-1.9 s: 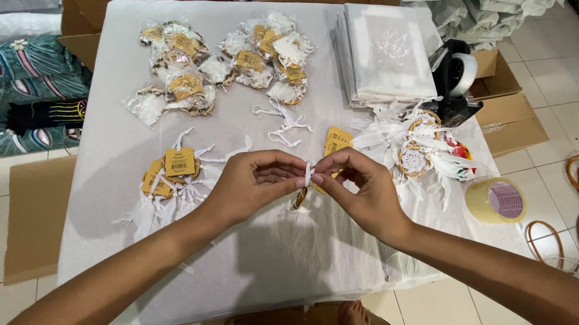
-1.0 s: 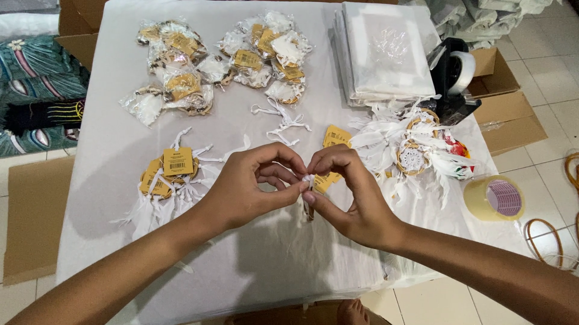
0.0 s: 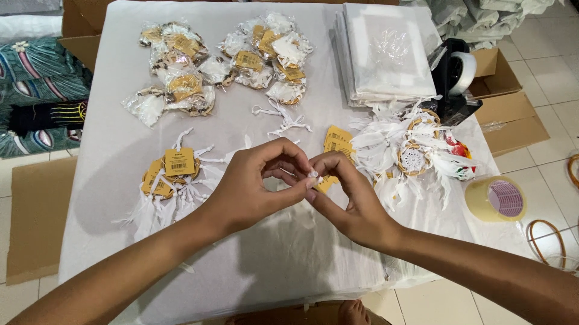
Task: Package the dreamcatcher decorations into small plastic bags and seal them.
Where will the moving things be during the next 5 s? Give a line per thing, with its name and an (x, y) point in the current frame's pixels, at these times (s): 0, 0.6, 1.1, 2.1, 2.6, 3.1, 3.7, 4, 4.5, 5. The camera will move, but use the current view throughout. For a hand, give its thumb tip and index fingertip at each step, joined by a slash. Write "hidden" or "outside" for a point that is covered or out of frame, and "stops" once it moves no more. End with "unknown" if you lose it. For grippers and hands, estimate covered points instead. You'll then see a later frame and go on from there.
white feathered dreamcatcher with yellow tag: (308, 190) (296, 203) (295, 197) (286, 178) (301, 196) (314, 205) (285, 189) (290, 173) (296, 203) (294, 194)
left hand: (313, 185)/(308, 168) (307, 172)/(295, 159) (300, 163)/(289, 152) (293, 145)/(279, 139) (317, 170)/(308, 163) (323, 168)/(311, 160) (318, 168)/(307, 157) (316, 165)/(301, 154) (306, 154)/(293, 143) (281, 130)/(265, 131)
right hand: (311, 191)/(316, 178) (310, 190)/(310, 170) (312, 192)/(315, 171) (321, 188)/(311, 187) (312, 177)/(306, 173) (312, 181)/(308, 178) (304, 188)/(313, 160) (312, 175)/(323, 177) (307, 192)/(321, 178) (305, 189)/(323, 174)

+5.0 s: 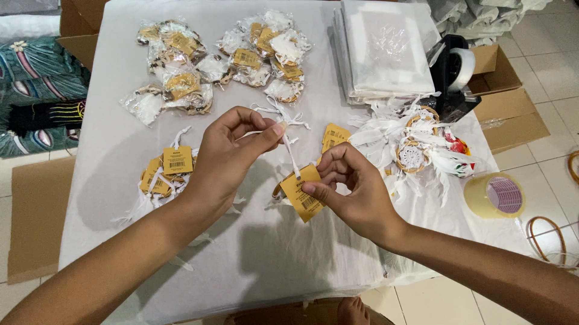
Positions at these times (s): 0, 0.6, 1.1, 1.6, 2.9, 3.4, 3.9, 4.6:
white feathered dreamcatcher with yellow tag: (293, 191) (296, 186) (293, 188) (295, 184) (302, 174) (293, 182) (284, 185) (184, 193)
left hand: (280, 127)/(264, 128) (298, 138)/(280, 135) (307, 151)/(287, 148) (301, 144)/(279, 139) (302, 174)/(316, 159) (310, 169)/(313, 170) (300, 175)/(305, 174) (194, 170)/(197, 154)
right hand: (304, 186)/(322, 171) (304, 186)/(306, 166) (303, 181)/(301, 173) (301, 186)/(308, 175) (322, 154)/(316, 154) (319, 155)/(313, 160) (322, 146)/(326, 152) (322, 180)/(320, 165)

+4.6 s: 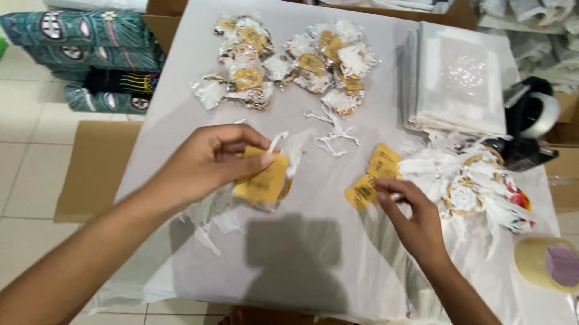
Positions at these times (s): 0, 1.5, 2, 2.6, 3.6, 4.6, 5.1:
white feathered dreamcatcher with yellow tag: (267, 181) (223, 151) stops
small clear plastic bag: (460, 74) (460, 74) (460, 74) (460, 74) (460, 74) (460, 74) (475, 65)
left hand: (270, 161)/(275, 145) (213, 195)/(189, 132) (256, 293)/(277, 253) outside/(264, 276) unknown
right hand: (376, 196)/(376, 182) (389, 218)/(385, 207) (409, 294)/(407, 259) (437, 273)/(441, 266) (443, 195)/(451, 183) (399, 130)/(397, 116) (419, 130)/(414, 109)

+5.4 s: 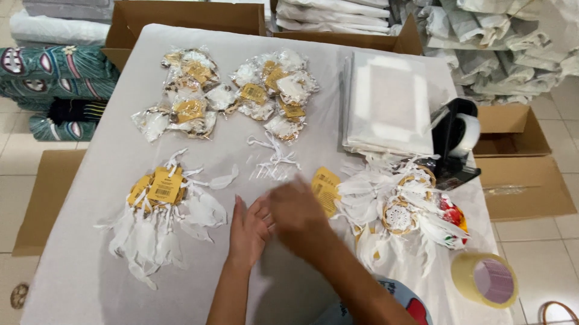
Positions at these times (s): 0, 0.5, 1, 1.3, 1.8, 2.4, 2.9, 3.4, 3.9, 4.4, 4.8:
small clear plastic bag: (276, 173) (249, 204) (247, 213) (244, 210) (252, 208) (258, 206) (257, 207) (260, 212) stops
left hand: (238, 198)/(273, 191) (263, 205)/(274, 199) (254, 200)/(266, 186) (245, 195)/(258, 185) (244, 196)/(257, 190) (262, 198)/(259, 191) (259, 197)/(261, 201) (265, 206)/(272, 206) (272, 211)/(276, 202) (267, 219)/(271, 200) (261, 210)/(264, 196)
right hand: (290, 208)/(280, 204) (270, 195)/(265, 190) (271, 202)/(268, 200) (266, 201)/(262, 199) (275, 193)/(274, 190) (275, 193)/(273, 185) (281, 192)/(274, 197) (276, 205)/(279, 207) (287, 206)/(280, 209) (284, 222)/(273, 223) (282, 221)/(276, 215)

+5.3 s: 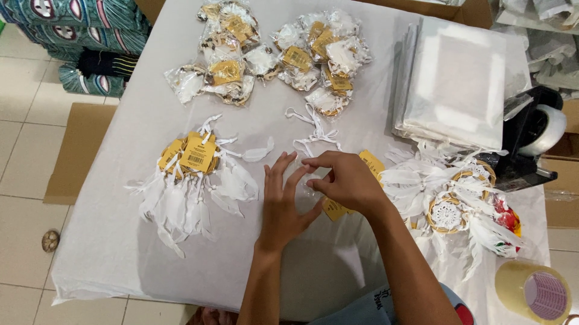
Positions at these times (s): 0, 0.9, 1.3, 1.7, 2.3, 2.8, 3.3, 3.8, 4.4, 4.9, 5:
white feathered dreamcatcher with yellow tag: (199, 156) (199, 156) (199, 156) (199, 156) (198, 159) (282, 172) (306, 131) (282, 196) (278, 211) (283, 207) (282, 202)
left hand: (324, 199)/(309, 165) (317, 193)/(302, 189) (316, 198)/(303, 177) (225, 166)/(204, 149) (225, 165)/(179, 139) (301, 185)/(262, 144) (267, 177)/(248, 159) (245, 168)/(291, 170) (266, 174)/(275, 161) (235, 175)/(295, 169) (229, 175)/(295, 169)
right hand: (310, 183)/(305, 166) (313, 191)/(308, 172) (311, 193)/(312, 168) (323, 179)/(320, 169) (320, 169)/(317, 153) (299, 153)/(294, 134) (313, 142)/(322, 129) (299, 187)/(284, 180) (295, 210)/(281, 202) (293, 201)/(286, 188) (295, 195)/(290, 183)

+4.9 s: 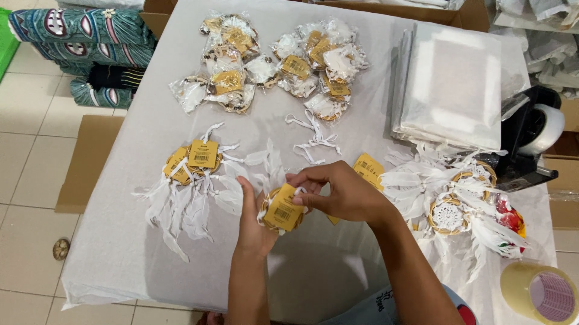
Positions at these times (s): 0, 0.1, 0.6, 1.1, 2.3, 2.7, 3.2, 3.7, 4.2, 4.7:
white feathered dreamcatcher with yellow tag: (283, 209) (283, 204) (286, 196) (285, 196) (335, 170) (342, 177) (327, 179) (320, 176) (315, 183) (303, 179)
small clear plastic bag: (293, 185) (293, 185) (293, 185) (293, 185) (293, 185) (293, 185) (312, 183) (312, 177) (303, 179) (308, 171)
left hand: (237, 179)/(295, 172) (232, 179)/(295, 172) (265, 182)/(293, 177) (282, 193)/(295, 187) (296, 202)/(278, 159) (308, 215)/(314, 180) (312, 209)/(302, 189) (297, 183)/(291, 186) (295, 186)/(292, 188) (290, 181)/(292, 181)
right hand: (293, 203)/(286, 190) (294, 197)/(290, 185) (301, 188)/(299, 177) (296, 185)/(290, 163) (339, 158)/(337, 148) (347, 163)/(346, 155) (331, 165)/(331, 156) (322, 165)/(320, 160) (315, 174)/(317, 166) (306, 169)/(309, 162)

